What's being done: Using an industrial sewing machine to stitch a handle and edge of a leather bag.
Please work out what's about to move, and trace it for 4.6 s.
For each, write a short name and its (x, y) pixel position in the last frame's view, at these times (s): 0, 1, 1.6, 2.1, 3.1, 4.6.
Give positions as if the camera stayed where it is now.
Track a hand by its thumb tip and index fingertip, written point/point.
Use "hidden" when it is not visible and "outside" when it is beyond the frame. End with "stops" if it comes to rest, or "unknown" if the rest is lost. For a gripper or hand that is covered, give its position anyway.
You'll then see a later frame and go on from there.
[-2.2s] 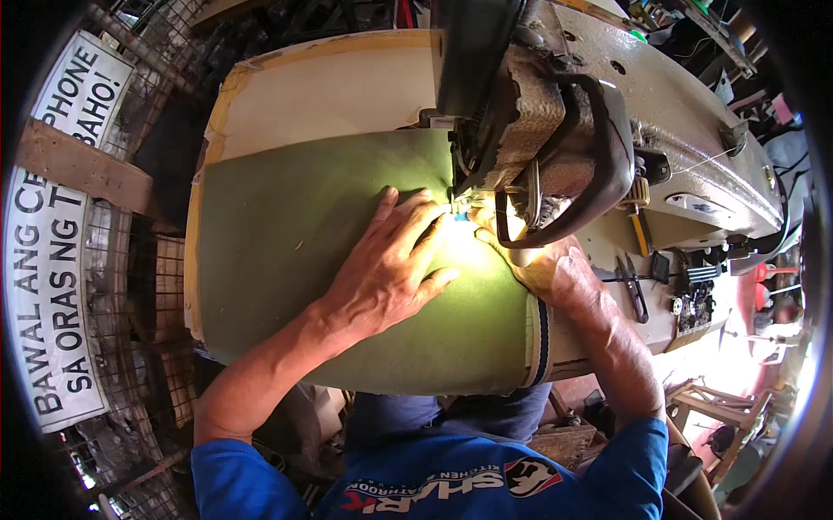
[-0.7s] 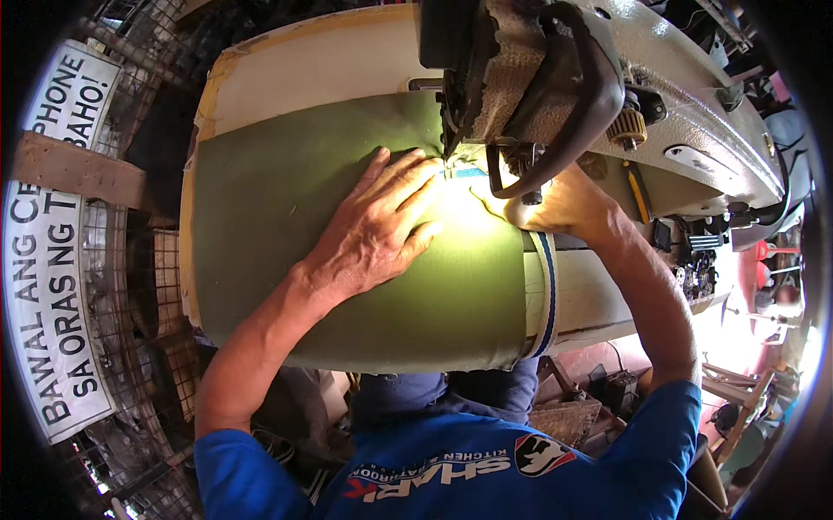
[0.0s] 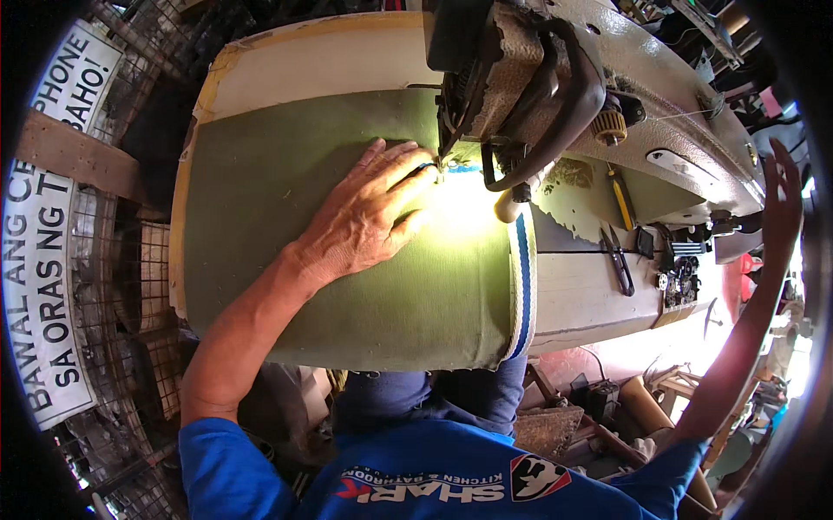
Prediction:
olive green bag panel: (351, 234) (355, 230) (352, 238) (358, 258) (464, 270) (453, 262)
blue and white striped strap: (525, 266) (524, 266) (521, 264) (535, 272) (614, 244) (617, 261)
left hand: (424, 214)/(433, 178) (424, 211)/(431, 168) (427, 198)/(430, 161) (437, 204)/(425, 158) (411, 213)/(414, 164) (415, 225)/(433, 189)
right hand: (771, 161)/(772, 141) (771, 198)/(770, 169) (717, 284)/(714, 267) (487, 367)/(498, 323) (466, 230)/(462, 197) (511, 267)/(512, 238)

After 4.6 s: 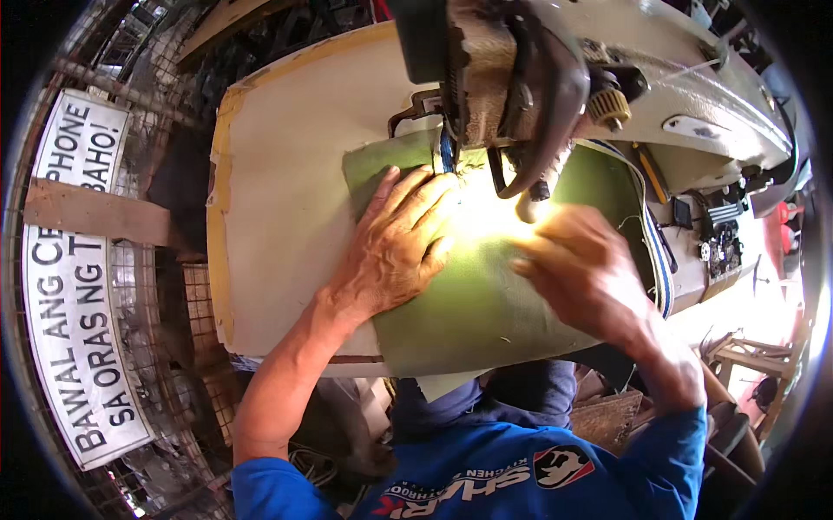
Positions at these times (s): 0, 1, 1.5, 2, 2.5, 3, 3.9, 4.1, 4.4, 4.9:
olive green bag panel: (488, 266) (498, 260) (501, 253) (501, 260) (497, 253) (495, 248) (495, 247) (503, 252) (519, 269) (516, 198)
blue and white striped strap: (653, 240) (654, 243) (647, 223) (642, 212) (626, 178) (638, 205) (641, 210) (644, 221) (610, 196) (405, 153)
left hand: (446, 235)/(457, 196) (458, 257)/(454, 197) (455, 255)/(453, 191) (457, 247)/(454, 185) (452, 242)/(455, 179) (452, 233)/(451, 175) (443, 221)/(444, 165) (422, 160)/(446, 122) (415, 161)/(434, 127) (447, 260)/(414, 213)
right hand: (546, 263)/(542, 234) (763, 107)/(755, 79) unknown

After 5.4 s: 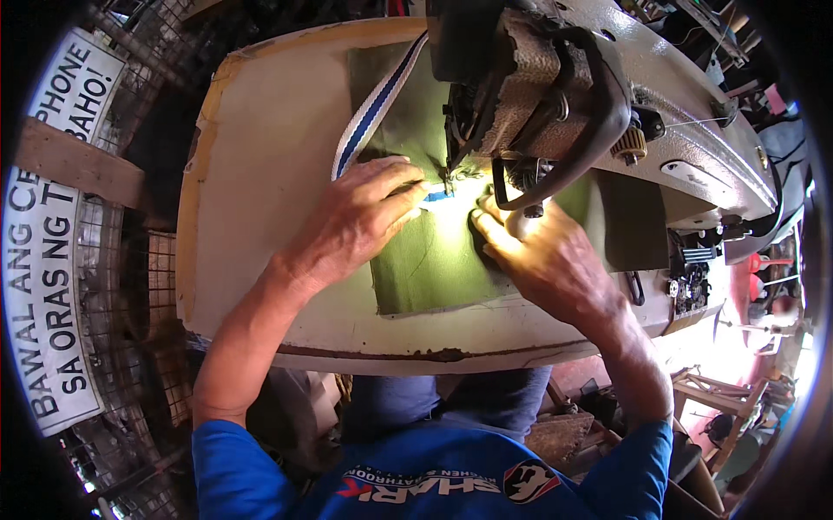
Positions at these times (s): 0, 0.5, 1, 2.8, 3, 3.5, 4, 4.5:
blue and white striped strap: (362, 127) (361, 125) (362, 125) (358, 116) (354, 115) (353, 116) (351, 115) (358, 103)
left hand: (413, 215)/(424, 190) (413, 218)/(422, 189) (419, 221)/(434, 188) (426, 231)/(441, 190) (424, 230)/(439, 189) (424, 227)/(439, 181) (422, 223)/(437, 172) (415, 161)/(440, 123)
right hand: (504, 255)/(493, 225) (486, 252)/(477, 216) (483, 236)/(462, 207) (772, 128)/(767, 109) (757, 131)/(751, 120) (758, 135)/(750, 116) (763, 223)/(773, 209) (773, 214)/(775, 204)

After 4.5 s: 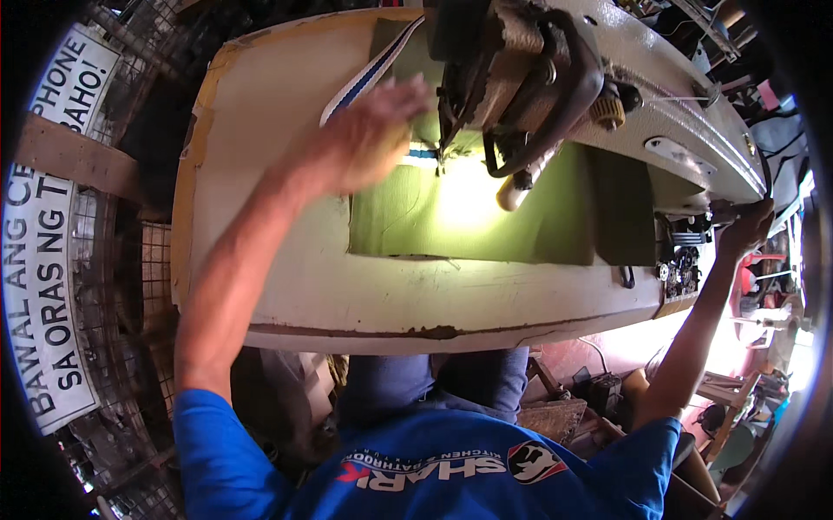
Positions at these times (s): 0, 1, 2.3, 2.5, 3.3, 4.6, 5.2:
olive green bag panel: (482, 188) (364, 140) (372, 136) (372, 135) (356, 133) (355, 123) (354, 123)
blue and white striped strap: (354, 88) (388, 303) (392, 295) (392, 296) (396, 289) stops
left hand: (409, 145)/(433, 108) (407, 223)/(416, 186) (413, 216)/(434, 196) (411, 213)/(434, 191) (416, 214)/(433, 191) (410, 197)/(430, 155) unknown
right hand: (764, 204)/(765, 195) (468, 185)/(472, 171) (502, 187)/(503, 167) (567, 209)/(569, 190) (488, 196)/(496, 194) (764, 162)/(760, 137) (768, 178)/(773, 149)

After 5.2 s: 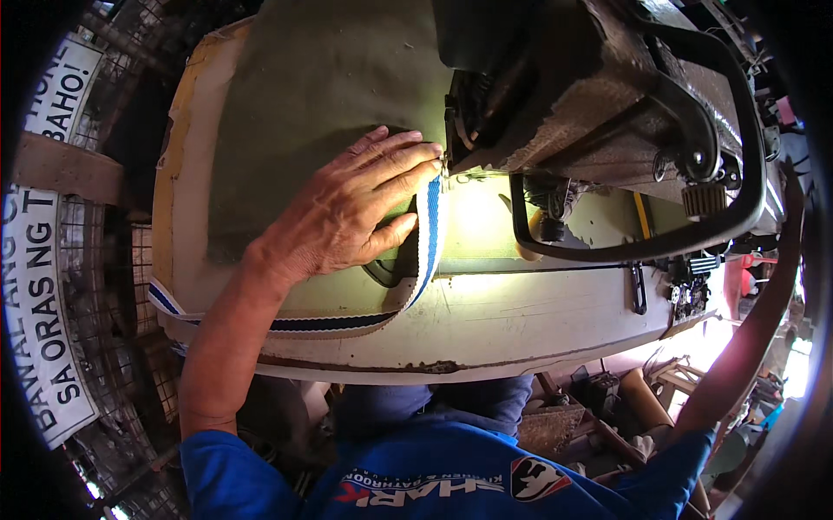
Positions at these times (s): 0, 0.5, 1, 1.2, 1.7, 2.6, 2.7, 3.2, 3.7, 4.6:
olive green bag panel: (343, 127) (342, 127) (291, 225) (327, 268) (339, 258) (320, 255) (321, 253) (343, 260) stops
blue and white striped strap: (390, 312) (390, 309) (285, 330) (442, 352) (456, 348) (457, 337) stops
right hand: (783, 198)/(790, 169) (778, 210)/(781, 194) (784, 205)/(769, 203) (782, 203)/(766, 203) (775, 198)/(783, 179) (699, 276)/(717, 266) (674, 288)/(696, 274) (664, 282)/(695, 262) (667, 284)/(699, 263) (671, 284)/(686, 263)

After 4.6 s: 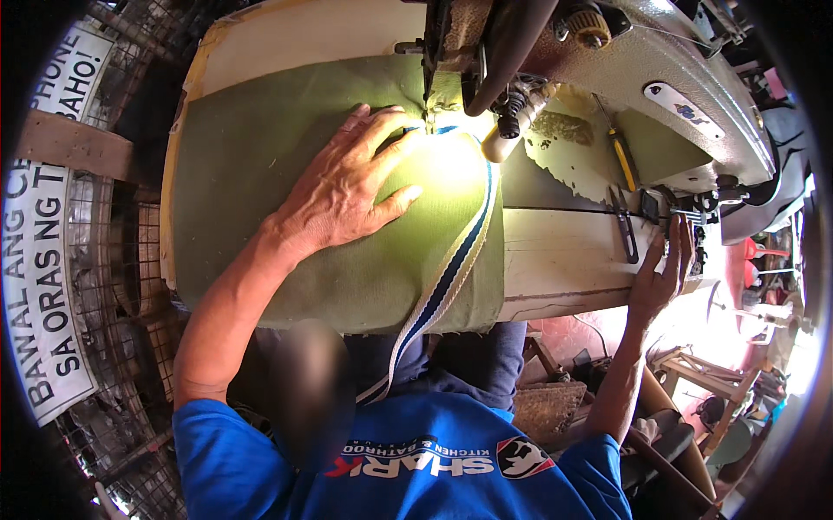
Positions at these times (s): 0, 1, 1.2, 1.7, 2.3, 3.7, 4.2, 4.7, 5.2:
olive green bag panel: (336, 201) (335, 199) (338, 194) (331, 184) (331, 188) (331, 189) (333, 191) (327, 180) (346, 162)
blue and white striped strap: (449, 279) (466, 271) (471, 269) (465, 268) (459, 264) (461, 270) (459, 277) (443, 263) (450, 257)
left hand: (410, 187)/(422, 135) (413, 194)/(423, 139) (411, 195)/(420, 139) (409, 185)/(421, 130) (409, 178)/(420, 132) (409, 161)/(421, 107) (411, 137)/(425, 102) (417, 106)/(428, 86) (411, 80)/(421, 61)
right hand: (663, 239)/(677, 217) (468, 178)/(474, 162) (480, 175)/(486, 167) (609, 205)/(617, 169) (669, 232)/(695, 213) (768, 131)/(768, 115) (771, 195)/(775, 179) (767, 175)/(771, 150) (774, 163)/(772, 133)

